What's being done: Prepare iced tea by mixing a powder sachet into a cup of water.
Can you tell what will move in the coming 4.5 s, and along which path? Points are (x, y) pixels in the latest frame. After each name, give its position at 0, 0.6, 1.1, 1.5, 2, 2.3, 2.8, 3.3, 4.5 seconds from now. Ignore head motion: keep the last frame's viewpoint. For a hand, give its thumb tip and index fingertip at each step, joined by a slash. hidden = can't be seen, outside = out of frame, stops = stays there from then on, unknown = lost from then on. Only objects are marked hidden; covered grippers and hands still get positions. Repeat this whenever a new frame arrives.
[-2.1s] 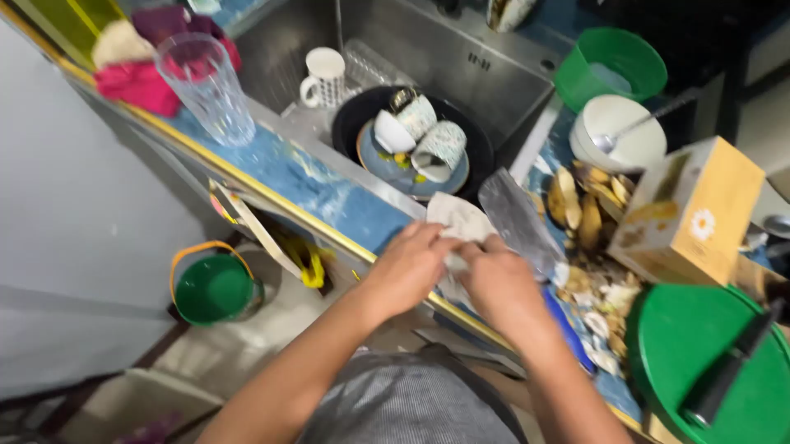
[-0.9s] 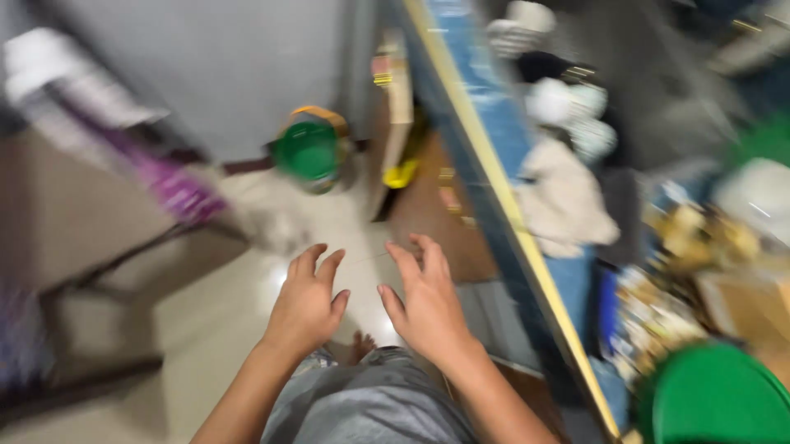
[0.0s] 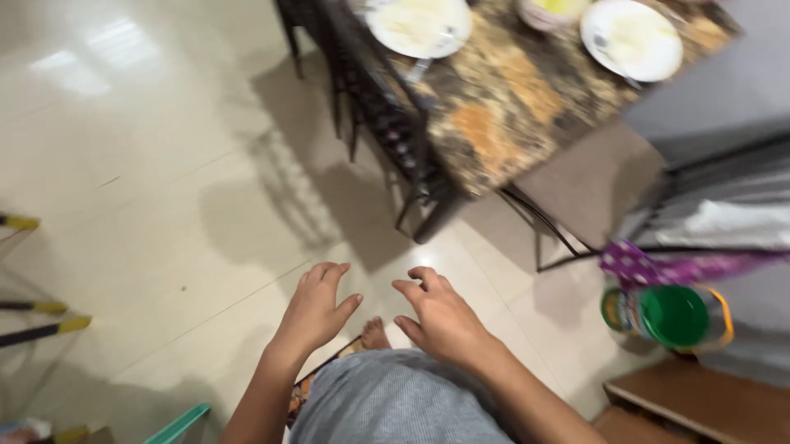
left hand: (358, 298)/(345, 266) (208, 106)/(203, 97) outside outside outside outside outside outside outside
right hand: (399, 321)/(397, 283) (223, 59)/(221, 45) outside outside outside outside outside outside outside

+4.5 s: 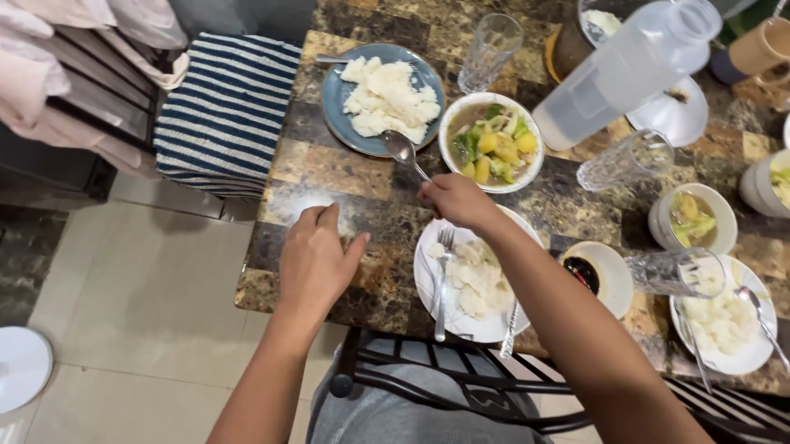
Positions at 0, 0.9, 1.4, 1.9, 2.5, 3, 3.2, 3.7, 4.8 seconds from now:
metal spoon: (411, 160) (468, 164) (590, 243) (613, 280) (626, 286) (610, 275) (620, 268) stops
small white bowl of dark sauce: (600, 279) (600, 279) (600, 279) (600, 279) (607, 271) stops
left hand: (364, 237)/(333, 204) (393, 133)/(376, 120) (439, 171)/(440, 148) (551, 302)/(552, 226) (571, 314)/(567, 224) stops
right hand: (425, 183)/(427, 194) (475, 194)/(467, 209) (630, 272)/(613, 259) (669, 308)/(629, 287) (674, 311)/(633, 288) (660, 312)/(618, 280) (670, 307)/(631, 277) (667, 306)/(634, 278) (659, 303)/(628, 280)

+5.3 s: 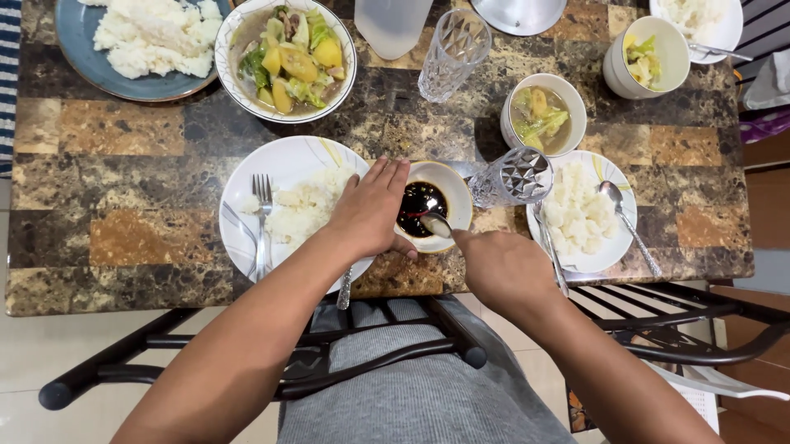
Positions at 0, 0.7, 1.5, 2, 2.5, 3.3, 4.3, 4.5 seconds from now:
metal spoon: (443, 229) (434, 221) (428, 209) (418, 207) (432, 210) (438, 210) (433, 204) (433, 201)
right hand: (475, 249)/(460, 234) (464, 246)/(449, 224) (459, 247)/(441, 213) (421, 243)/(434, 224) (468, 237)/(445, 213) (488, 245)/(454, 214) (473, 241)/(451, 208) (468, 238)/(449, 206)

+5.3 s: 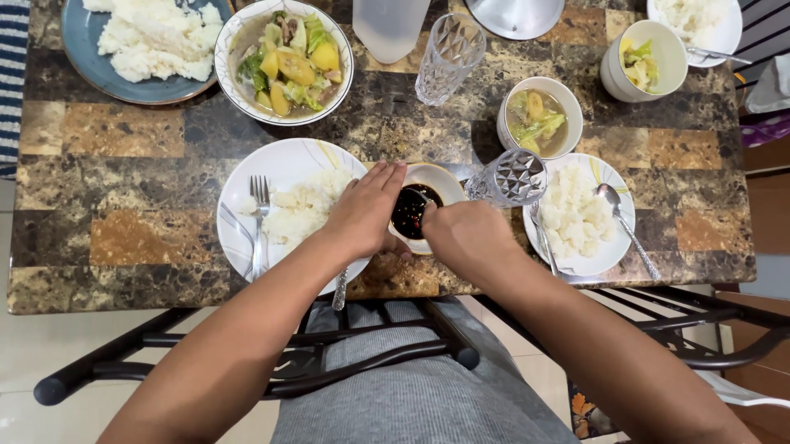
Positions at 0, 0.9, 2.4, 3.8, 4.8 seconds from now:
metal spoon: (425, 200) (444, 199) (427, 201) (448, 215) (436, 208)
right hand: (429, 217)/(449, 226) (479, 229)/(458, 200) (452, 231)/(440, 204) (469, 240)/(463, 220) (465, 236)/(452, 210)

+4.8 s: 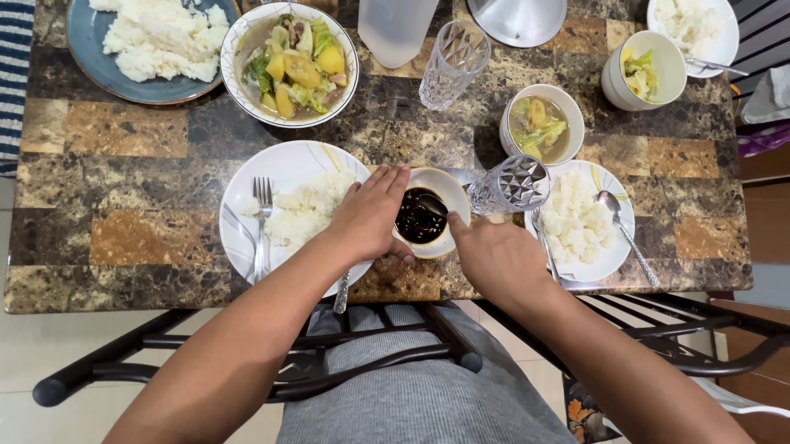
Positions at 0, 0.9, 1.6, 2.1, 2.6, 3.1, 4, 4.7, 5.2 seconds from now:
metal spoon: (441, 210) (435, 219) (445, 223) (445, 230) (441, 232) (459, 216) (441, 230) (450, 220) (437, 213)
right hand: (469, 238)/(456, 212) (467, 232)/(443, 221) (474, 243)/(466, 228) (469, 250)/(465, 237) (458, 253)/(466, 249) (478, 256)/(475, 222) (473, 252)/(461, 239) (470, 238)/(470, 229) (451, 238)/(448, 220)

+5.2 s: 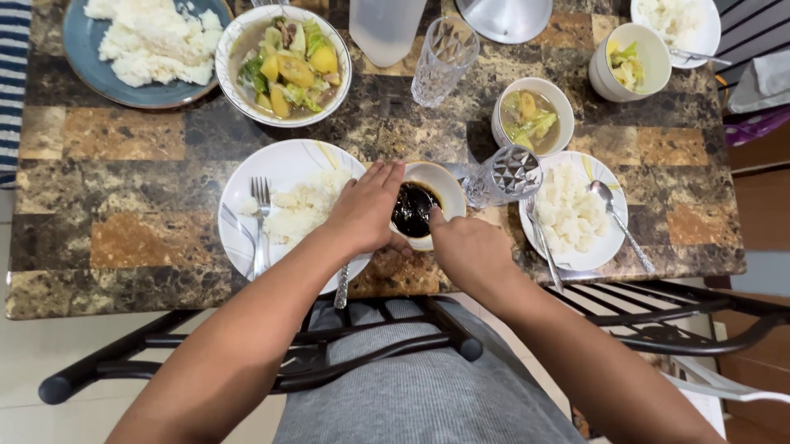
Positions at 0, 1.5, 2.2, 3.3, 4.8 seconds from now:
metal spoon: (430, 207) (425, 190) (425, 190) hidden hidden
small white bowl of dark sauce: (423, 206) (410, 181) (381, 101) (236, 145) hidden
left hand: (405, 257)/(398, 159) (403, 241)/(421, 128) (375, 174)/(378, 61) (77, 320)/(12, 268) outside
right hand: (444, 232)/(441, 215) (460, 237)/(459, 219) (406, 179)/(406, 166) (114, 320)/(105, 289) outside

